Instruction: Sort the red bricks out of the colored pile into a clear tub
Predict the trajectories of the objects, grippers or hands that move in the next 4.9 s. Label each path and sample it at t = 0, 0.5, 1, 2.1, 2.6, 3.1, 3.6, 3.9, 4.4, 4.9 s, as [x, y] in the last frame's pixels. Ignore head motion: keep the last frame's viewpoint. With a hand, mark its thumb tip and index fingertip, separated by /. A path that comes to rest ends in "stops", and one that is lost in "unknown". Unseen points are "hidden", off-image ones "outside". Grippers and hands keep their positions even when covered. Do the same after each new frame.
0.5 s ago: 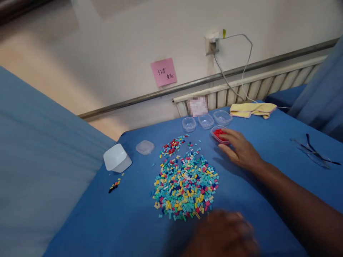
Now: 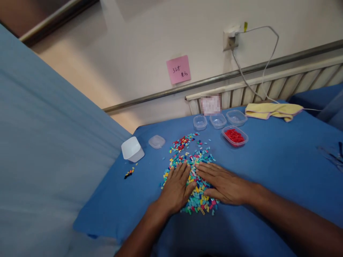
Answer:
left hand: [196, 184]/[191, 167] [184, 137]/[183, 133] [202, 143]/[205, 138] [181, 157]/[179, 149] [177, 162]/[176, 154] [181, 148]/[183, 149] [180, 150]/[183, 149] [180, 150]/[182, 151] [186, 151]/[187, 151] [184, 151]/[187, 151]
right hand: [204, 195]/[195, 171] [210, 165]/[204, 153] [208, 165]/[203, 154] [211, 166]/[205, 159] [213, 164]/[206, 158] stops

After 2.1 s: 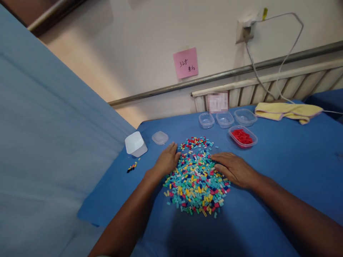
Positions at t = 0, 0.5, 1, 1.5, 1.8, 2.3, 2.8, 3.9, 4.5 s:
left hand: [184, 155]/[182, 146] [180, 160]/[179, 151] [185, 145]/[186, 146] [183, 148]/[186, 147] [183, 148]/[185, 149] [189, 148]/[190, 148] [187, 148]/[190, 149] [188, 150]/[192, 151] [189, 151]/[193, 150]

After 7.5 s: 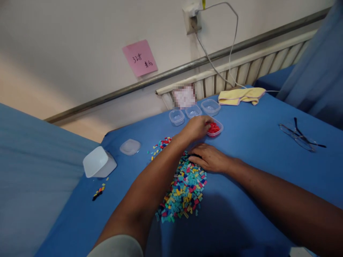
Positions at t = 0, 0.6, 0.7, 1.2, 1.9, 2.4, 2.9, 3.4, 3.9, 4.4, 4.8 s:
small red bricks: hidden hidden hidden hidden hidden hidden [168, 149] [173, 148] [175, 145] [176, 143] [177, 141]
left hand: [208, 127]/[214, 125] [175, 154]/[169, 142] [173, 153]/[166, 142] [193, 153]/[187, 141] [168, 155]/[170, 155] [184, 148]/[187, 145] [166, 152]/[169, 151] [172, 155]/[175, 155] [174, 152]/[173, 154] [180, 148]/[183, 148] [177, 143]/[178, 144]
right hand: [189, 160]/[187, 158] [190, 162]/[187, 160] [190, 162]/[188, 160] [192, 162]/[192, 164] [195, 155]/[191, 154] stops

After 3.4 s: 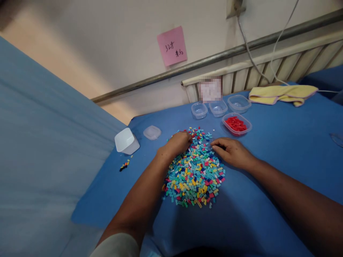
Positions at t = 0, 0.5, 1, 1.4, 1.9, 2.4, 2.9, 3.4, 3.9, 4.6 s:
small red bricks: [191, 138] [192, 136] [194, 133] [195, 132] [221, 124] [245, 124] hidden hidden hidden hidden
left hand: [189, 144]/[191, 145] [191, 141]/[190, 144] [198, 138]/[200, 140] [196, 134]/[196, 135] [219, 126]/[221, 126] [241, 125]/[247, 124] [205, 127]/[207, 128] [195, 140]/[194, 142] [197, 144]/[195, 145] [197, 135]/[195, 135]

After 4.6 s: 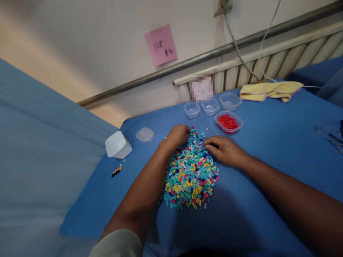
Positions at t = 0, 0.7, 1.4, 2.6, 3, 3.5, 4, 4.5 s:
small red bricks: hidden [195, 129] [234, 124] hidden hidden hidden hidden hidden
left hand: [190, 135]/[189, 135] [197, 125]/[197, 127] [227, 125]/[233, 127] [187, 137]/[188, 136] [174, 135]/[175, 133] [178, 141]/[176, 141] [183, 138]/[183, 138] [180, 139]/[181, 138]

